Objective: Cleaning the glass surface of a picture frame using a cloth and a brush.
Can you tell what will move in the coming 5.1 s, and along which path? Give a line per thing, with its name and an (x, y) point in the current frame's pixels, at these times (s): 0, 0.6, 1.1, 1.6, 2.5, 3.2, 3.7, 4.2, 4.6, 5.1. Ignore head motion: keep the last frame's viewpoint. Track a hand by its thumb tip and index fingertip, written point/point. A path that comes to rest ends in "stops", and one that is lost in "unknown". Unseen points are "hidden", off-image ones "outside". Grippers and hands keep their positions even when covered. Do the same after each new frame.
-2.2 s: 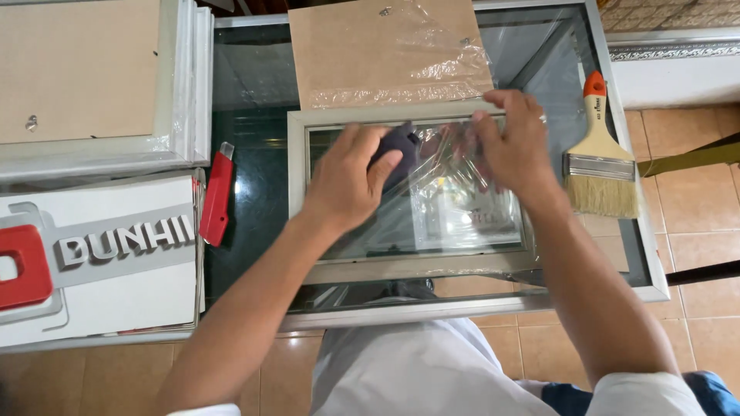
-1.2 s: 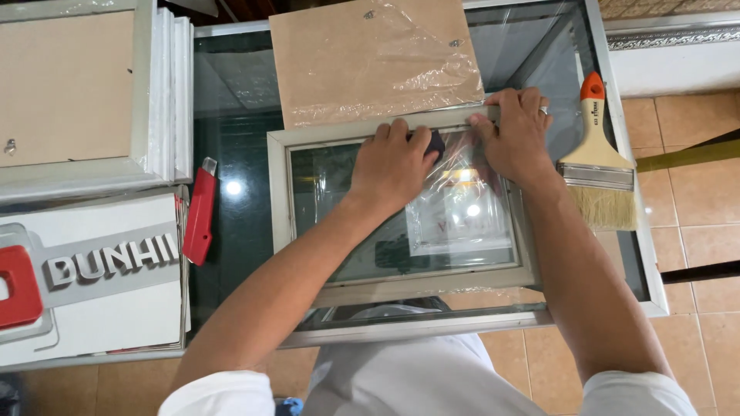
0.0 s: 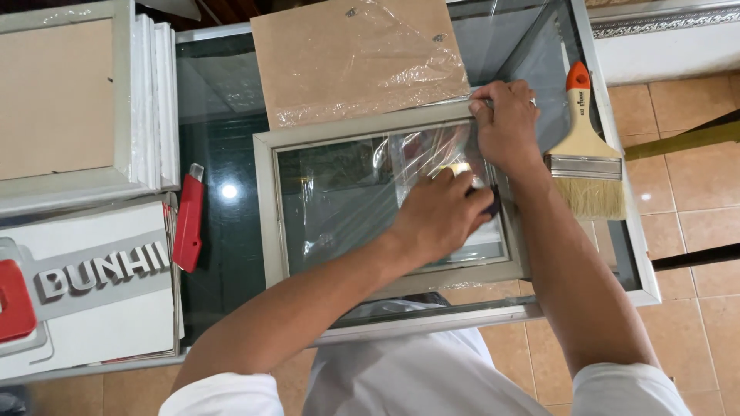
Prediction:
dark purple cloth: (487, 205) (317, 262) (489, 206) (325, 191) hidden (291, 157) (444, 125) (476, 150) (493, 248) (442, 152)
left hand: (484, 213)/(482, 196) (285, 259)/(313, 270) (462, 203)/(492, 195) (335, 206)/(318, 198) (358, 181)/(347, 176) (296, 175)/(279, 167) (448, 152)/(444, 139) (464, 157)/(468, 140) (476, 255)/(483, 240) (418, 144)/(441, 136)
right hand: (471, 108)/(474, 102) (466, 108)/(472, 103) (471, 109)/(477, 103) (469, 109)/(475, 105) (469, 108)/(476, 105) (465, 110)/(470, 107) (483, 105)/(471, 105) (486, 89)/(473, 100) (482, 93)/(476, 101) (447, 162)/(459, 107)

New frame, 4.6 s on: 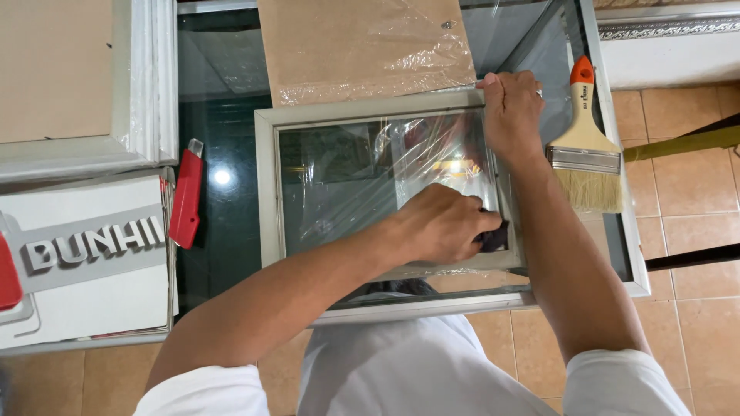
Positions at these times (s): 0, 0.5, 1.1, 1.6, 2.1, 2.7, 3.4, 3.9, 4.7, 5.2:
dark purple cloth: (491, 236) (450, 131) (459, 116) (323, 148) (352, 142) (303, 250) (279, 211) (310, 159) (283, 141) (286, 201)
left hand: (474, 242)/(481, 227) (426, 121)/(449, 116) (266, 118)/(267, 106) (272, 121)/(273, 111) (268, 122)/(267, 108) (263, 120)/(269, 110) (274, 119)/(266, 112) (276, 121)/(271, 112) (264, 118)/(270, 113) (258, 118)/(265, 111)
right hand: (487, 81)/(480, 90) (455, 139)/(469, 86) (457, 129)/(479, 112) (325, 162)/(331, 144) (354, 159)/(357, 129) (311, 261)/(296, 244) (274, 221)/(277, 192) (308, 180)/(317, 153) (287, 153)/(279, 131) (287, 210)/(274, 183)

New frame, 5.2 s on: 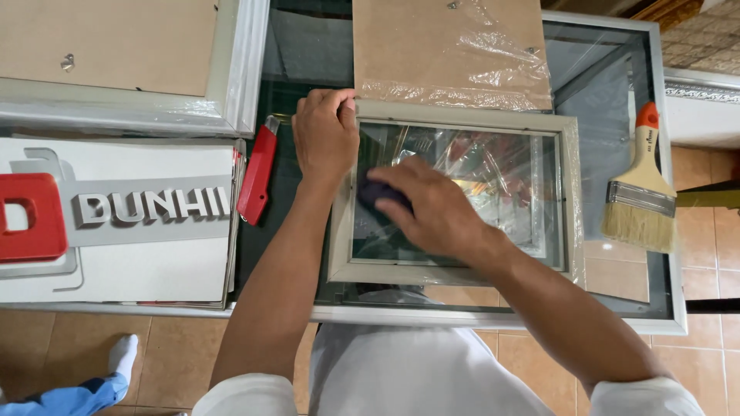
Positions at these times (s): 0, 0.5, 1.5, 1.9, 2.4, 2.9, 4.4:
dark purple cloth: (379, 194) (418, 138) (362, 133) (489, 154) (385, 151) (463, 162) (501, 160)
left hand: (348, 102)/(354, 97) (362, 106)/(356, 96) (351, 108)/(353, 92) stops
right hand: (380, 204)/(370, 173) (422, 154)/(421, 133) (369, 152)/(371, 129) (494, 168)/(491, 152) (393, 168)/(395, 143) (460, 174)/(467, 150) (494, 175)/(513, 153)

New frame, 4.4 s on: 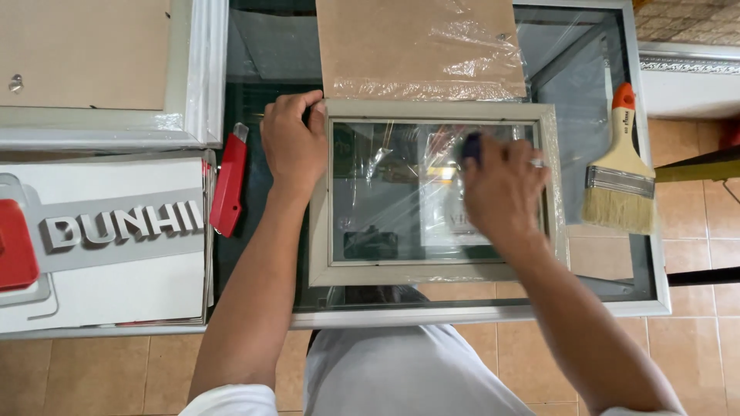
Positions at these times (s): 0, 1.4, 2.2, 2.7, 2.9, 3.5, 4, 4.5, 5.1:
dark purple cloth: (473, 149) (416, 183) (400, 125) (454, 145) (475, 153) (537, 176) (477, 231) (445, 170) (488, 167)
left hand: (321, 109)/(323, 98) (406, 183)/(404, 125) (416, 139)/(402, 131) (511, 143)/(506, 133) (525, 135)/(522, 131) (516, 184)/(517, 187) (460, 251)/(476, 255) (424, 153)/(434, 114) (327, 119)/(323, 94)
right hand: (467, 165)/(485, 140) (436, 130)/(437, 116) (537, 116)/(535, 104) (552, 119)/(538, 109) (554, 119)/(540, 109) (559, 111)/(551, 106) (560, 111)/(552, 106) (491, 171)/(489, 104) (476, 182)/(498, 149)

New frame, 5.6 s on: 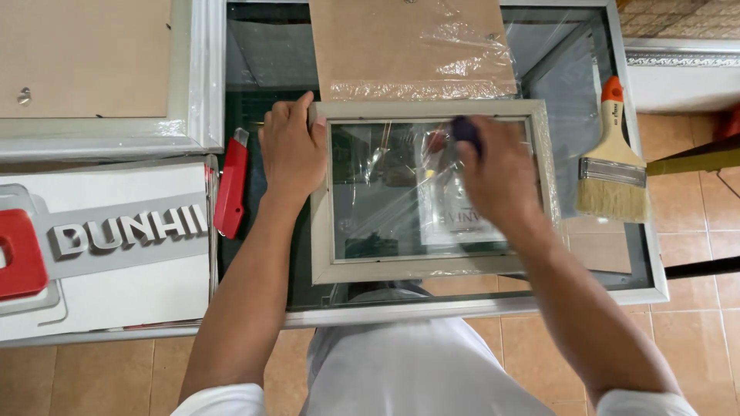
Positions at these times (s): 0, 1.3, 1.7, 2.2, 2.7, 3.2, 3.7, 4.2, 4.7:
dark purple cloth: (466, 134) (343, 190) (487, 147) (490, 134) (332, 134) (347, 147) (508, 130) (531, 246) (352, 211)
left hand: (319, 120)/(312, 99) (316, 119)/(305, 104) (318, 119)/(310, 104) (335, 119)/(317, 101) (310, 116)/(309, 103) (323, 120)/(312, 103) (326, 123)/(314, 103) stops
right hand: (459, 148)/(471, 122) (348, 208)/(350, 186) (481, 157)/(503, 148) (487, 147)/(501, 138) (338, 145)/(332, 130) (348, 154)/(344, 135) (512, 140)/(512, 129) (540, 251)/(533, 244) (353, 220)/(353, 203)

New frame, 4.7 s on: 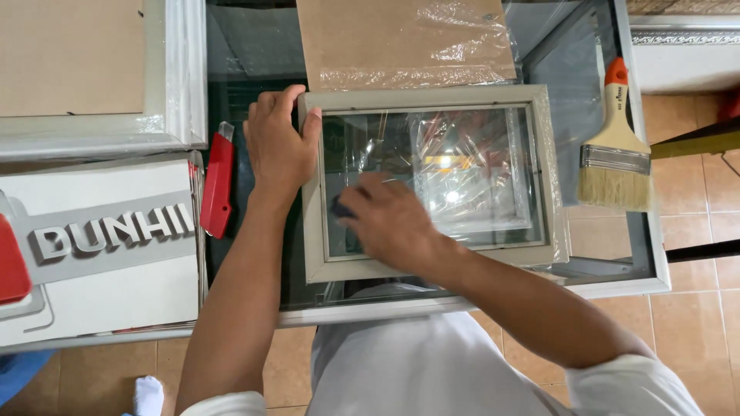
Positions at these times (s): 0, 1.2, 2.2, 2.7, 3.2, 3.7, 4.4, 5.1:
dark purple cloth: (345, 207) (319, 118) (425, 196) (330, 105) (501, 109) (344, 112) (524, 118) (498, 123)
left hand: (317, 113)/(304, 91) (303, 104)/(301, 88) (416, 208)/(414, 147) (342, 124)/(321, 112) (522, 157)/(490, 123) (353, 148)/(337, 130) (533, 143)/(518, 132) (488, 151)/(488, 133)
right hand: (345, 217)/(345, 199) (321, 129)/(325, 113) (450, 143)/(428, 138) (536, 91)/(542, 72) (547, 100)/(537, 74) (548, 104)/(537, 80) (540, 101)/(538, 80) (539, 98)/(549, 81)

